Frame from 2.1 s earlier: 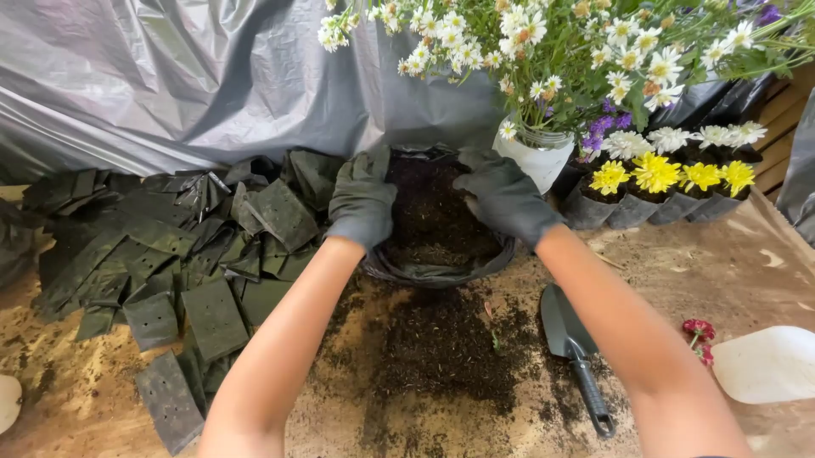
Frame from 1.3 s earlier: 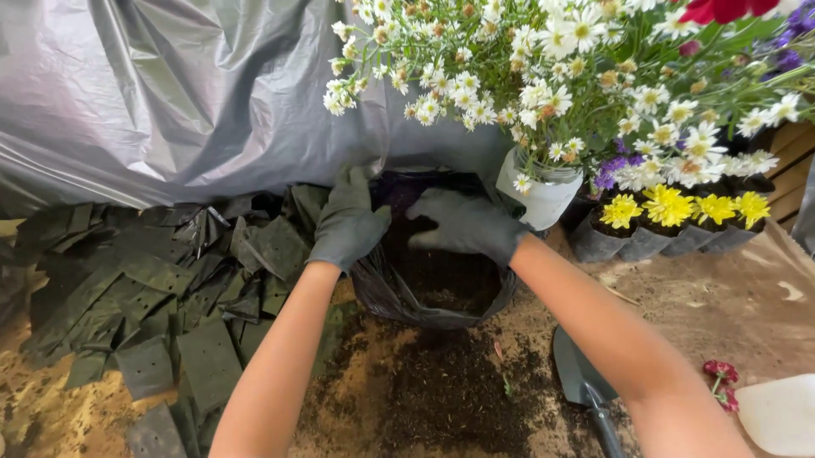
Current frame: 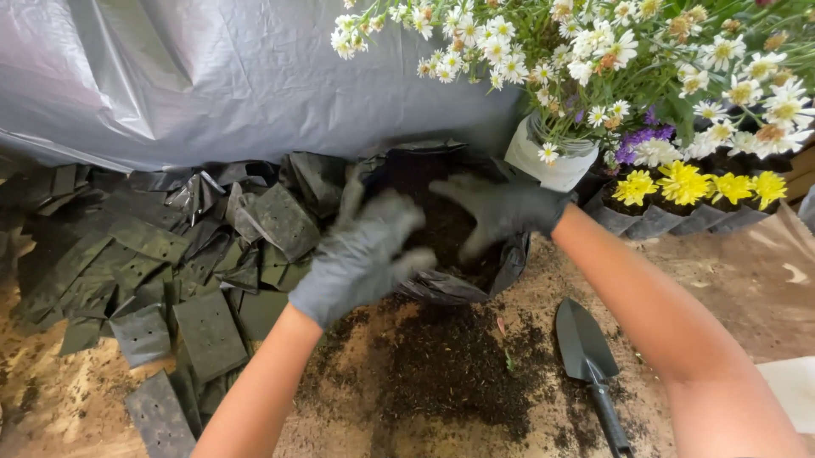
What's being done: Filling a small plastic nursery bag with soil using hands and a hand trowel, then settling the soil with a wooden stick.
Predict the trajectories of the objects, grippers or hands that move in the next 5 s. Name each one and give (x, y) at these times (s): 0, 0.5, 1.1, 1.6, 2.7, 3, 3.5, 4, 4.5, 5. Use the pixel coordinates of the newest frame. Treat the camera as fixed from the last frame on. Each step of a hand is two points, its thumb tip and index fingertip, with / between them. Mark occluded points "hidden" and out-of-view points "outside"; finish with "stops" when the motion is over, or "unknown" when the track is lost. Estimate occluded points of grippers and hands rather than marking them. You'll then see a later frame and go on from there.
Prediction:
black plastic bag of soil: (439, 224) (442, 227) (448, 230) (442, 231) (450, 235) stops
left hand: (436, 256)/(423, 214) (444, 303)/(421, 283) (459, 303)/(445, 305) (453, 298)/(442, 308) (439, 309)/(429, 302) (453, 301)/(419, 318) (451, 283)/(439, 187) (452, 269)/(442, 189) (450, 234)/(419, 148) (454, 271)/(439, 189)
right hand: (461, 269)/(430, 187) (436, 232)/(420, 203) (464, 276)/(463, 201) (478, 262)/(449, 205) (419, 275)/(395, 208) (424, 248)/(402, 204) (458, 283)/(444, 185) (432, 284)/(431, 198) (420, 228)/(459, 154) (441, 270)/(434, 189)

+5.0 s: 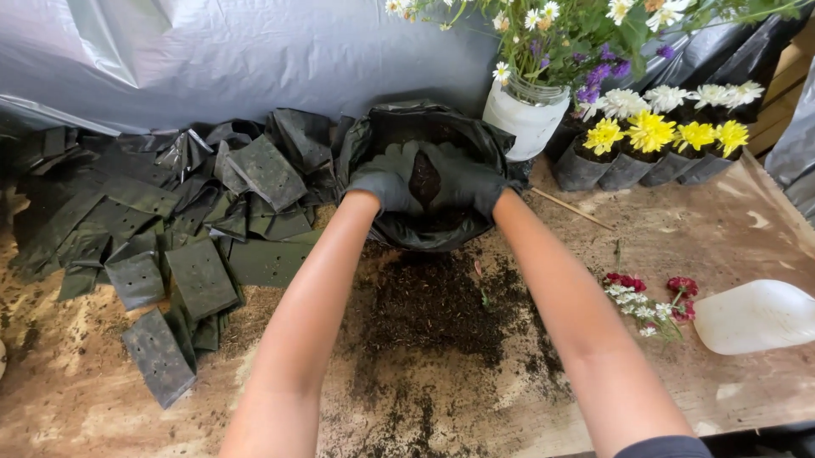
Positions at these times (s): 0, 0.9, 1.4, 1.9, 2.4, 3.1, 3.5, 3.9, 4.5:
dark hand trowel: (558, 296) (569, 292) (530, 301) (568, 283) (568, 283) (568, 283) (568, 283) (568, 283) (505, 175)
left hand: (431, 217)/(416, 141) (398, 278)/(402, 261) (438, 311)/(424, 272) (438, 337)/(420, 284) (436, 343)/(419, 289) (435, 340)/(416, 287) (433, 340)/(416, 289) (431, 339)/(416, 292) (442, 341)/(423, 291)
right hand: (419, 216)/(412, 141) (585, 337)/(602, 329) (546, 327)/(530, 337) (485, 316)/(492, 307) (647, 453)/(645, 426) (526, 290)/(530, 266) (491, 264)/(487, 259) (615, 285)/(627, 267) (552, 186)/(575, 190)

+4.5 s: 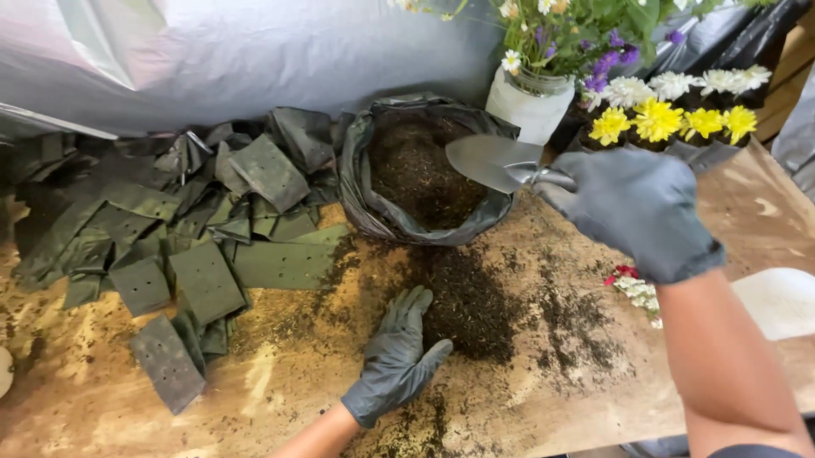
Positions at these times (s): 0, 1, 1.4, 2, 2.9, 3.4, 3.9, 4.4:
dark hand trowel: (522, 170) (484, 182) (533, 297) (550, 226) (446, 195) (499, 232) (570, 336) (592, 300)
left hand: (451, 338)/(429, 289) (437, 332)/(399, 276) (425, 325)/(406, 278) (442, 329)/(422, 281) (444, 329)/(421, 281) (408, 292)/(405, 255) (422, 198)/(430, 171) (442, 306)/(414, 256)
right hand: (560, 179)/(582, 182) (516, 201)/(527, 189) (567, 302)/(578, 285) (606, 241)/(607, 219) (450, 200)/(460, 204) (540, 217)/(543, 220) (562, 302)/(573, 294) (603, 304)/(594, 278)

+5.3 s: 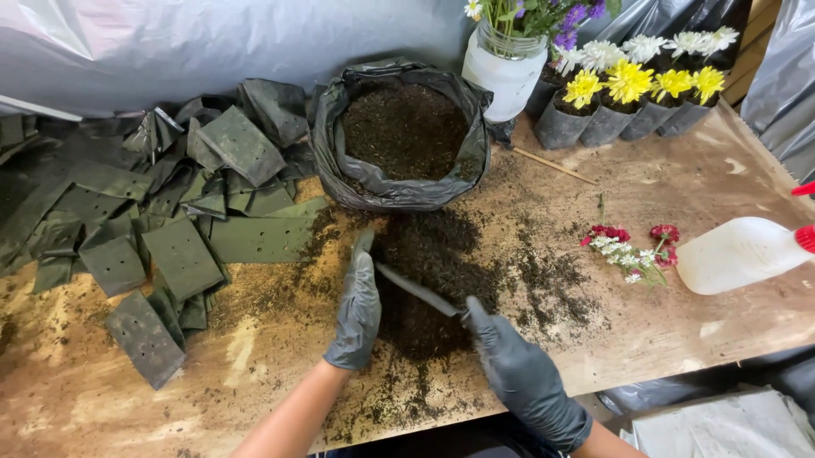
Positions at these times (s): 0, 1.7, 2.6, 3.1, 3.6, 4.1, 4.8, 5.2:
dark hand trowel: (446, 307) (404, 143) (483, 242) (552, 254) (565, 251) stops
left hand: (364, 262)/(362, 233) (369, 263)/(384, 241) (353, 287)/(374, 254) (412, 257)/(390, 221) (418, 176)/(406, 161) (442, 343)/(422, 235) (382, 264)/(431, 249) (427, 309)/(426, 234)
right hand: (487, 338)/(484, 296) (402, 148)/(422, 168) (516, 267)/(510, 257) (579, 293)/(589, 257) (564, 280)/(587, 247) (449, 329)/(430, 228) (441, 262)/(433, 245) (456, 288)/(440, 212)

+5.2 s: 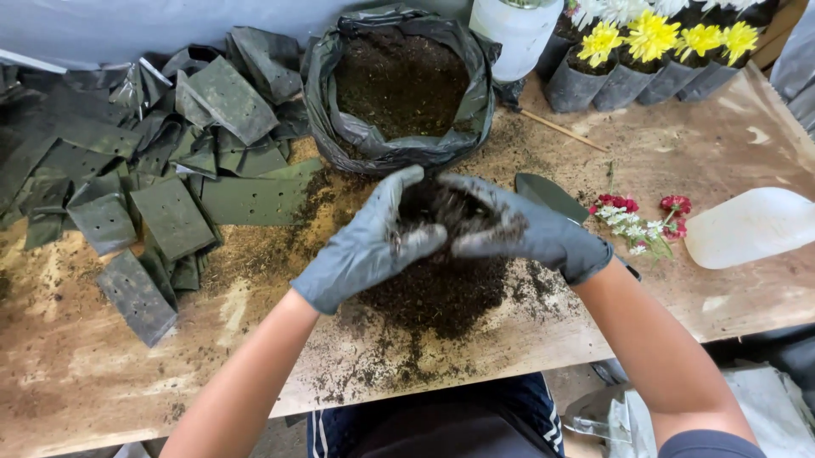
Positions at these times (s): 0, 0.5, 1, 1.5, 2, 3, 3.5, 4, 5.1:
pile of dark soil: (436, 261) (429, 258) (429, 257) (430, 276) (431, 265) (433, 263) (432, 262) (427, 258) (423, 247)
left hand: (423, 278)/(424, 201) (423, 300)/(418, 218) (421, 218)/(414, 204) (425, 227)/(410, 172) (416, 248)/(398, 201) (380, 249)/(393, 212) (360, 249)/(380, 228) (410, 268)/(393, 197) (437, 274)/(417, 183)
right hand: (452, 256)/(439, 177) (432, 297)/(432, 215) (427, 258)/(431, 215) (427, 237)/(418, 194) (422, 261)/(415, 219) (437, 268)/(435, 225) (443, 198)/(453, 181) (456, 264)/(439, 195) (440, 274)/(442, 196)

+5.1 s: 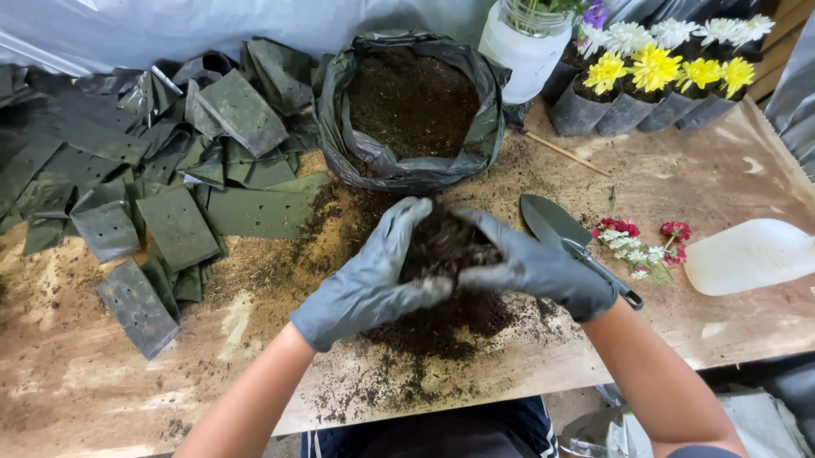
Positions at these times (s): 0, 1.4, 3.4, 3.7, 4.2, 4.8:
pile of dark soil: (441, 267) (435, 286) stops
left hand: (451, 293)/(431, 201) (431, 337)/(427, 219) (415, 271)/(417, 230) (411, 224)/(395, 202) (382, 243)/(398, 210) (428, 320)/(420, 232)
right hand: (453, 293)/(454, 214) (448, 343)/(429, 223) (465, 255)/(453, 217) (464, 223)/(460, 200) (456, 211)/(419, 198) (440, 309)/(434, 222)

